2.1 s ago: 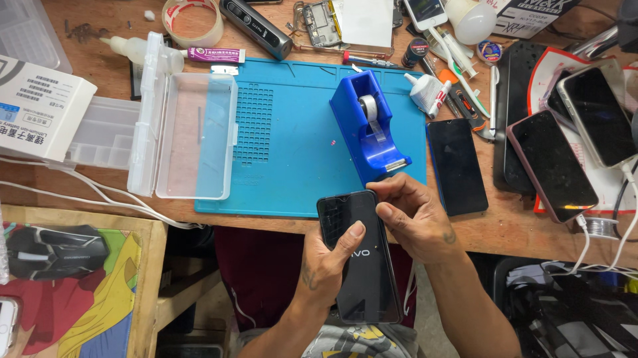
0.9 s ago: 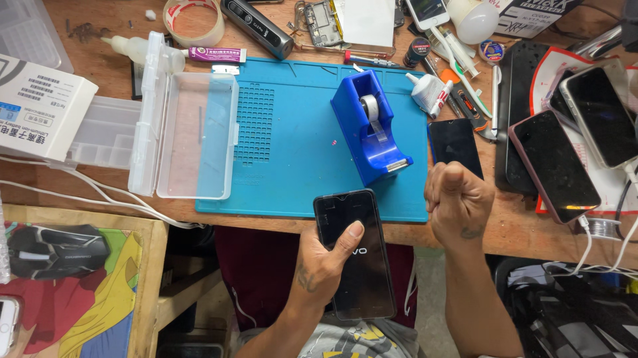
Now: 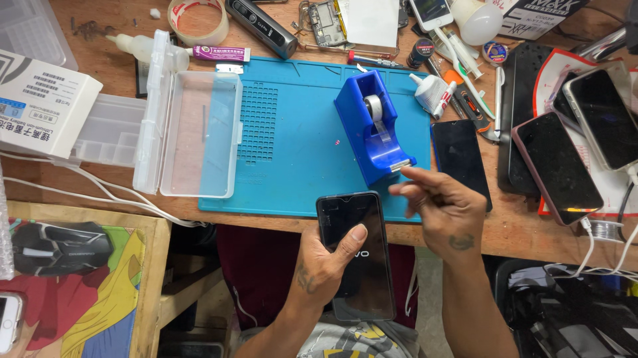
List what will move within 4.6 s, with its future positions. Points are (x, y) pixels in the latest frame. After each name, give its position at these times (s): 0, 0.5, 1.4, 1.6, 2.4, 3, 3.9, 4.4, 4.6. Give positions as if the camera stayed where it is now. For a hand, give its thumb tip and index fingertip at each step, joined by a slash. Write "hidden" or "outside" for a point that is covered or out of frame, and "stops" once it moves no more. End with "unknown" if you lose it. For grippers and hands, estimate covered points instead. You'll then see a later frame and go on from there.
black Vivo smartphone: (356, 255) (344, 248) (346, 247) (352, 251) (351, 248) (350, 249) (370, 278) (363, 264) (341, 232)
left hand: (362, 228)/(363, 238) (349, 221)/(352, 226) (358, 224)/(356, 214) (365, 232)/(366, 229) (370, 232)/(369, 233) (365, 237)/(368, 225) (376, 255)/(390, 259) (364, 227)/(377, 236) (319, 199)/(342, 194)
right hand: (412, 189)/(409, 177) (396, 161)/(395, 155) (410, 220)/(411, 216) (392, 237)/(403, 230) (379, 225)/(393, 216) (390, 230)/(380, 211) (394, 257)/(393, 244) (387, 220)/(376, 219) (393, 240)/(375, 228)

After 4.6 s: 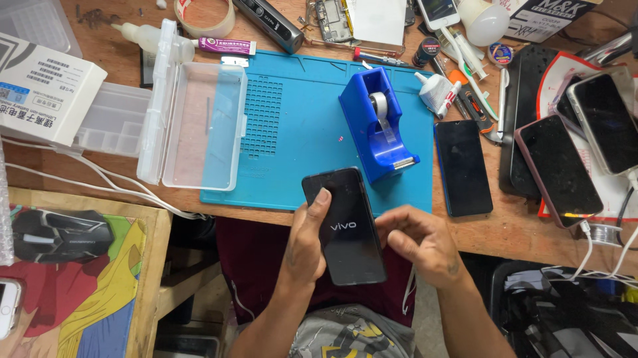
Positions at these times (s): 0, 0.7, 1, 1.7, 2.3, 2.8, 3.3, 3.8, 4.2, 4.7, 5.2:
black Vivo smartphone: (345, 226) (323, 182) (312, 181) (327, 189) (301, 179) (305, 178) (293, 173) (308, 173) (309, 173) (332, 181) (343, 186)
left hand: (323, 193)/(347, 189) (350, 213)/(344, 179) (344, 210)/(329, 174) (361, 223)/(353, 197) (336, 208)/(325, 171) (338, 209)/(329, 170) (329, 203)/(312, 164) (340, 202)/(327, 167) (341, 201)/(330, 167) (356, 219)/(350, 179) (360, 223)/(354, 194)
right hand: (396, 236)/(377, 224) (396, 210)/(378, 201) (385, 220)/(376, 209) (384, 212)/(386, 210) (359, 257)/(364, 228) (413, 228)/(415, 212) (398, 215)/(405, 206) (404, 164)/(401, 155) (416, 187)/(412, 184) (412, 228)/(415, 224) (376, 241)/(391, 232)

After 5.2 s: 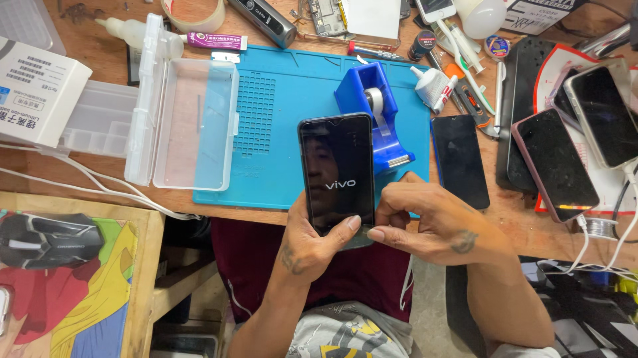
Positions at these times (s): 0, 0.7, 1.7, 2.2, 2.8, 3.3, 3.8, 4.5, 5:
black Vivo smartphone: (339, 183) (338, 186) (347, 200) (360, 200) (322, 191) (401, 249) (359, 243) (362, 255) (360, 257)
left hand: (356, 221)/(350, 191) (350, 205)/(349, 188) (370, 245)/(359, 191) (383, 243)/(376, 197) (344, 233)/(335, 202) (311, 264)/(385, 255) (361, 230)/(362, 236) (366, 239)/(369, 235) (366, 243)/(368, 242)
right hand: (373, 239)/(388, 230) (375, 233)/(384, 226) (384, 251)/(392, 247) (389, 247)/(390, 236) (380, 235)/(377, 227) (411, 215)/(414, 200) (433, 184)/(389, 175) (392, 190)/(381, 183) (388, 192)/(382, 186)

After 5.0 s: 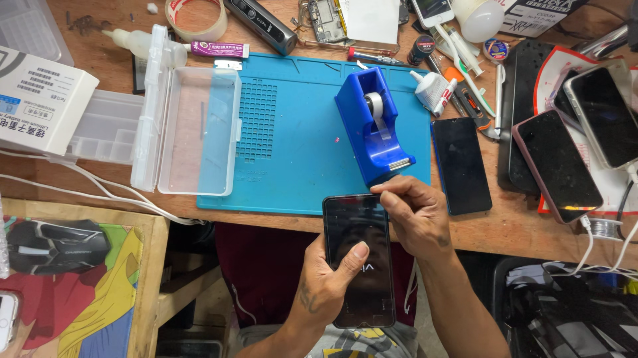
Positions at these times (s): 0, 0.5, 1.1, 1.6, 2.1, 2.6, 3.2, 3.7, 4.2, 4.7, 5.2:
black Vivo smartphone: (360, 261) (358, 253) (353, 250) (350, 247) (338, 244) (342, 246) (331, 232) (328, 228) (347, 236) stops
left hand: (365, 247)/(367, 246) (369, 243)/(368, 238) (361, 247)/(362, 240) (356, 242)/(359, 228) (341, 240)/(340, 229) (343, 236)/(347, 223) (343, 225)/(338, 207) (338, 218)/(332, 199) (361, 232)/(355, 206) stops
right hand: (387, 195)/(380, 190) (365, 223)/(373, 188) (454, 174)/(445, 198) (395, 200)/(391, 184) (405, 225)/(406, 216) (380, 240)/(369, 223) (399, 162)/(397, 159) (405, 177)/(402, 174) (393, 224)/(400, 219) (380, 211)/(391, 207) (377, 209)/(392, 206)

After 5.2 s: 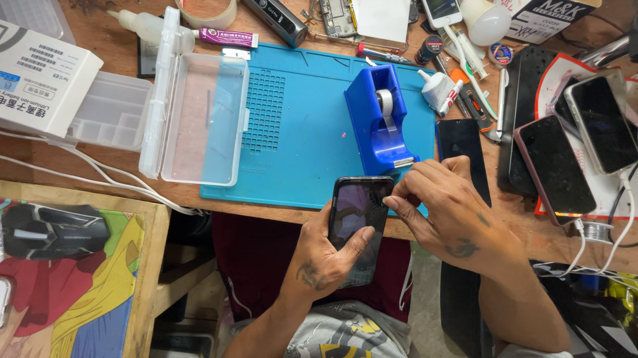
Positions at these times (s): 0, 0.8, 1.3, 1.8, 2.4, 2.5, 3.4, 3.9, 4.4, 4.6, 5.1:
black Vivo smartphone: (356, 233) (360, 242) (352, 244) (374, 270) (341, 230) stops
left hand: (371, 231)/(363, 200) (370, 243)/(368, 217) (371, 233)/(363, 221) (380, 259)/(394, 262) (344, 217)/(347, 227) (345, 220)/(346, 231) (346, 223)/(342, 240) (342, 221)/(341, 237) (347, 221)/(346, 228) (349, 222)/(348, 228) (350, 222)/(347, 233)
right hand: (387, 205)/(403, 203) (400, 217)/(393, 195) (388, 230)/(378, 207) (393, 244)/(389, 228) (377, 247)/(391, 207) (370, 245)/(385, 211) (384, 222)/(388, 222) (390, 221)/(394, 221) (374, 229)/(382, 210) (373, 214)/(378, 214) (378, 215)/(380, 219)

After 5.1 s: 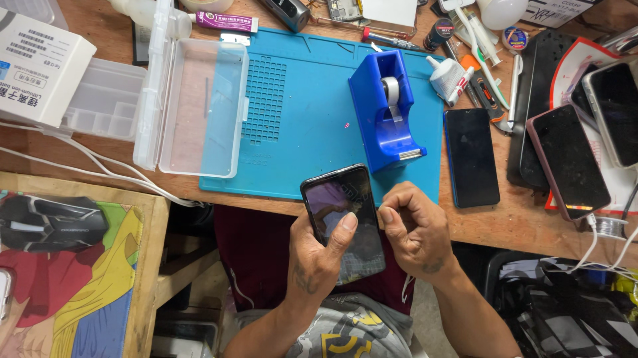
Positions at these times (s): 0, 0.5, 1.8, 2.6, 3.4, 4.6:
black Vivo smartphone: (344, 225) (345, 225) (343, 224) (342, 223) (345, 226) (337, 210)
left hand: (353, 218)/(350, 229) (352, 219)/(349, 228) (354, 217)/(354, 221) (349, 215)/(344, 218) (323, 201)/(344, 189) (341, 191)/(337, 183)
right hand: (382, 210)/(384, 214) (390, 208)/(390, 214) (380, 214)/(381, 200) (393, 215)/(391, 218) (393, 217)/(384, 206) (400, 234)/(394, 230)

